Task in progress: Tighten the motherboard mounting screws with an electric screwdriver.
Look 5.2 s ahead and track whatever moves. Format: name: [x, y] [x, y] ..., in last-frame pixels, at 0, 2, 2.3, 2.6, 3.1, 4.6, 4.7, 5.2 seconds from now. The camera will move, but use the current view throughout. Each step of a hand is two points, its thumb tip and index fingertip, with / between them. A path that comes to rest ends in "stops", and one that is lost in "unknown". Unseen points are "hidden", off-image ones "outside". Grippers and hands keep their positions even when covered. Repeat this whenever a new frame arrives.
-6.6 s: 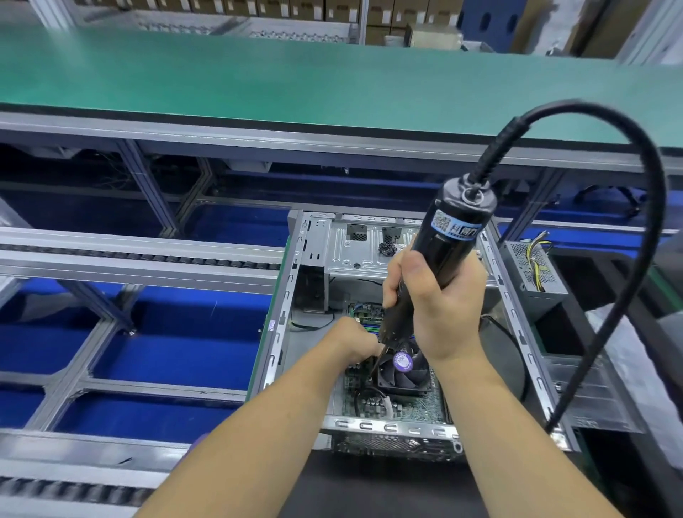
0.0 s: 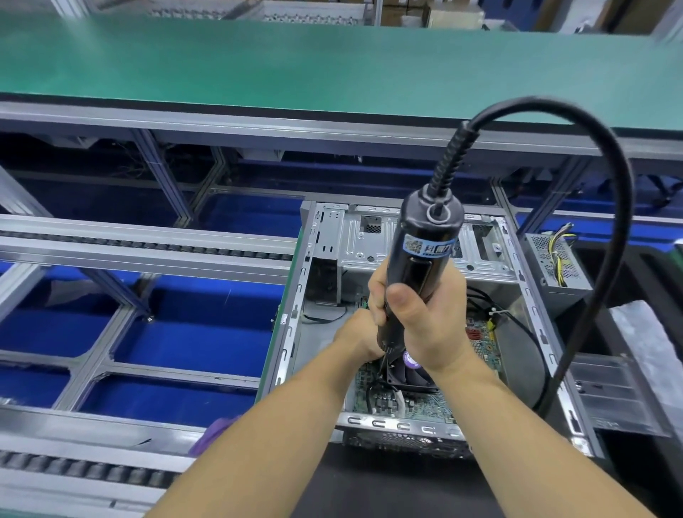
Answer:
black corded electric screwdriver: hidden [486, 224] [475, 228] [467, 229] [407, 248] [415, 234] stops

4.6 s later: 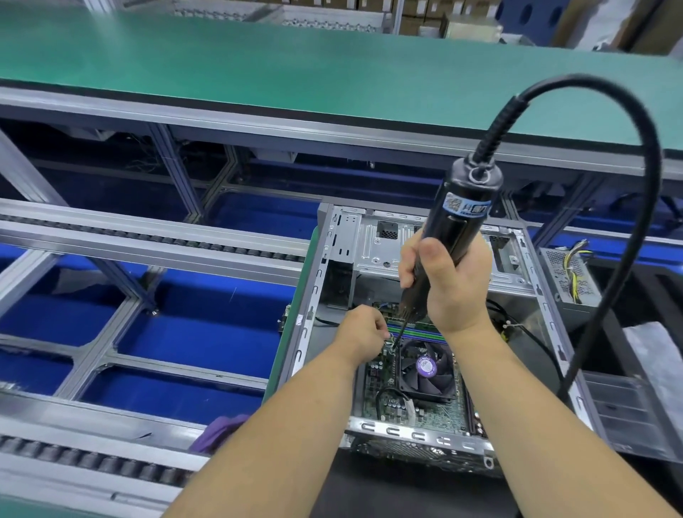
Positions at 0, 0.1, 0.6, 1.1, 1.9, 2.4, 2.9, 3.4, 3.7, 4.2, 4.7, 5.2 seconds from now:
black corded electric screwdriver: [443, 241] [448, 241] [449, 240] [517, 224] [603, 255] [580, 244] [584, 240] [586, 234] [590, 236] [602, 235] [628, 235] [601, 238]
small metal screw: hidden hidden hidden hidden hidden hidden hidden hidden hidden [426, 249] [399, 309] [393, 311]
left hand: [383, 335]/[383, 340] [384, 334]/[383, 340] [383, 332]/[386, 339] [398, 303]/[394, 329] [395, 327]/[390, 334] [364, 330]/[379, 331] [377, 314]/[374, 309] [419, 243]/[424, 237] [417, 244]/[424, 249] [423, 249]/[435, 247] [396, 310]/[399, 308] [388, 313]/[397, 309]
right hand: [421, 226]/[407, 249] [428, 225]/[410, 251] [423, 236]/[408, 256] [484, 199]/[476, 212] [630, 194]/[602, 226] [602, 193]/[575, 220] [610, 192]/[580, 216] [613, 185]/[582, 210] [616, 188]/[586, 212] [638, 185]/[600, 210] [628, 190]/[634, 205] [596, 196]/[605, 211]

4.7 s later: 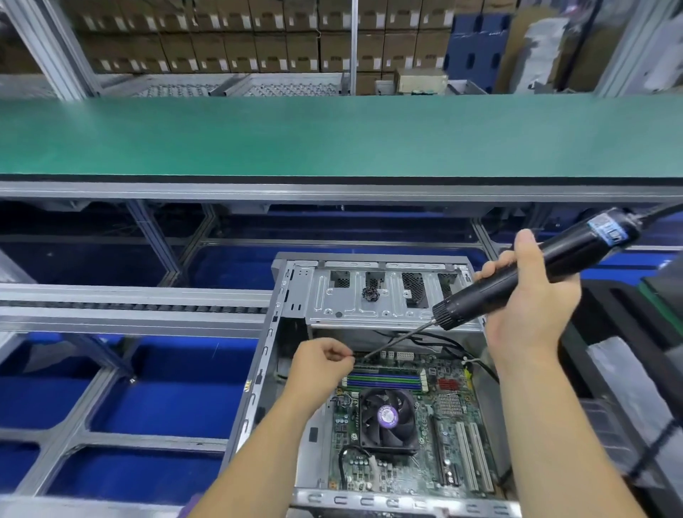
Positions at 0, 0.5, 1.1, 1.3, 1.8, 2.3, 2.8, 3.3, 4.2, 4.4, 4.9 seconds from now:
black corded electric screwdriver: [530, 272] [507, 278] [504, 280] [500, 277] [495, 277] [491, 278] [485, 279] [477, 276] [467, 285] stops
small metal screw: [354, 358] [351, 360] hidden hidden hidden [347, 368] [345, 369] [347, 370] hidden hidden hidden
left hand: [352, 359]/[354, 357] [346, 362]/[354, 358] [309, 394]/[318, 392] [308, 392]/[321, 395] [338, 363]/[312, 369] [343, 364]/[348, 367] [336, 367]/[345, 368] [337, 367]/[346, 369] [319, 383]/[332, 380] [320, 382]/[331, 376] [323, 390]/[335, 382]
right hand: [519, 234]/[532, 244] [493, 241]/[509, 252] [489, 247]/[501, 257] [486, 247]/[498, 257] [481, 247]/[495, 256] [477, 249]/[490, 260] [470, 250]/[482, 259] [462, 248]/[474, 258] [448, 255]/[463, 265] [443, 258]/[458, 269] [440, 255]/[456, 267]

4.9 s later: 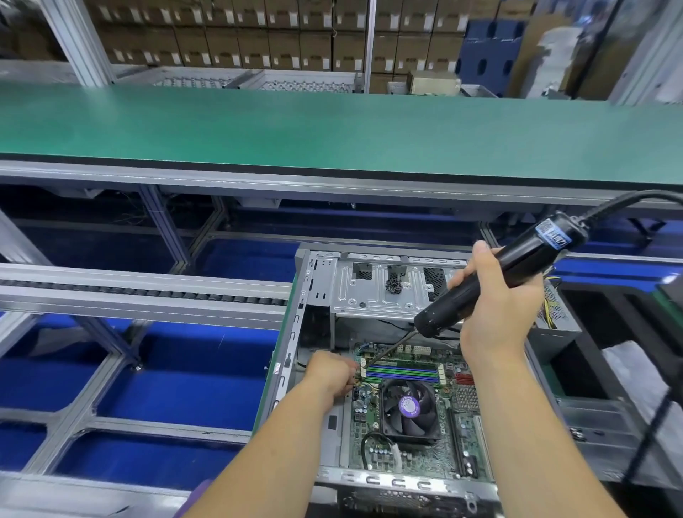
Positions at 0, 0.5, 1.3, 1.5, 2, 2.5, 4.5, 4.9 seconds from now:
black corded electric screwdriver: [497, 276] [494, 275] [486, 276] [485, 276] [468, 277] [401, 281] [385, 289] [383, 288]
small metal screw: hidden [365, 358] [365, 359] [363, 359] [363, 365] [355, 378] hidden hidden
left hand: [342, 380]/[354, 373] [354, 369]/[362, 356] [354, 364]/[364, 355] [349, 365]/[362, 356] [349, 366]/[364, 360] [334, 379]/[359, 376] [344, 402]/[344, 393] [346, 393]/[358, 392]
right hand: [477, 247]/[491, 259] [474, 246]/[488, 255] [467, 249]/[480, 257] [465, 250]/[479, 258] [438, 256]/[452, 257] [363, 279]/[380, 283] [351, 292]/[367, 298] [347, 293]/[366, 297]

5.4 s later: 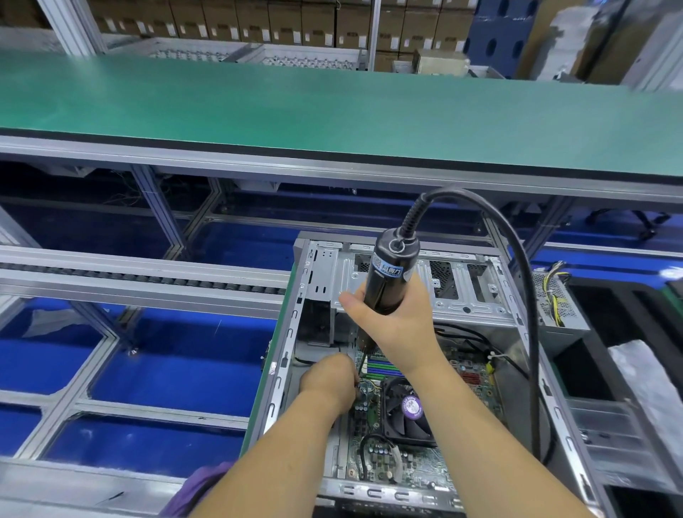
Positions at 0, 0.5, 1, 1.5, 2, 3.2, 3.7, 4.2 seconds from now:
black corded electric screwdriver: [384, 288] [398, 285] [382, 288] [391, 283] [393, 281] [385, 286] stops
left hand: [348, 385]/[352, 378] [336, 388]/[337, 381] [335, 396]/[335, 387] [351, 395]/[357, 387] [345, 387]/[349, 381] [348, 389]/[348, 387] [351, 388]/[348, 385] [350, 387]/[345, 381]
right hand: [343, 297]/[361, 297] [363, 288]/[376, 296] [346, 292]/[362, 304] [349, 288]/[369, 290] [352, 282]/[371, 289] [345, 289]/[364, 295] stops

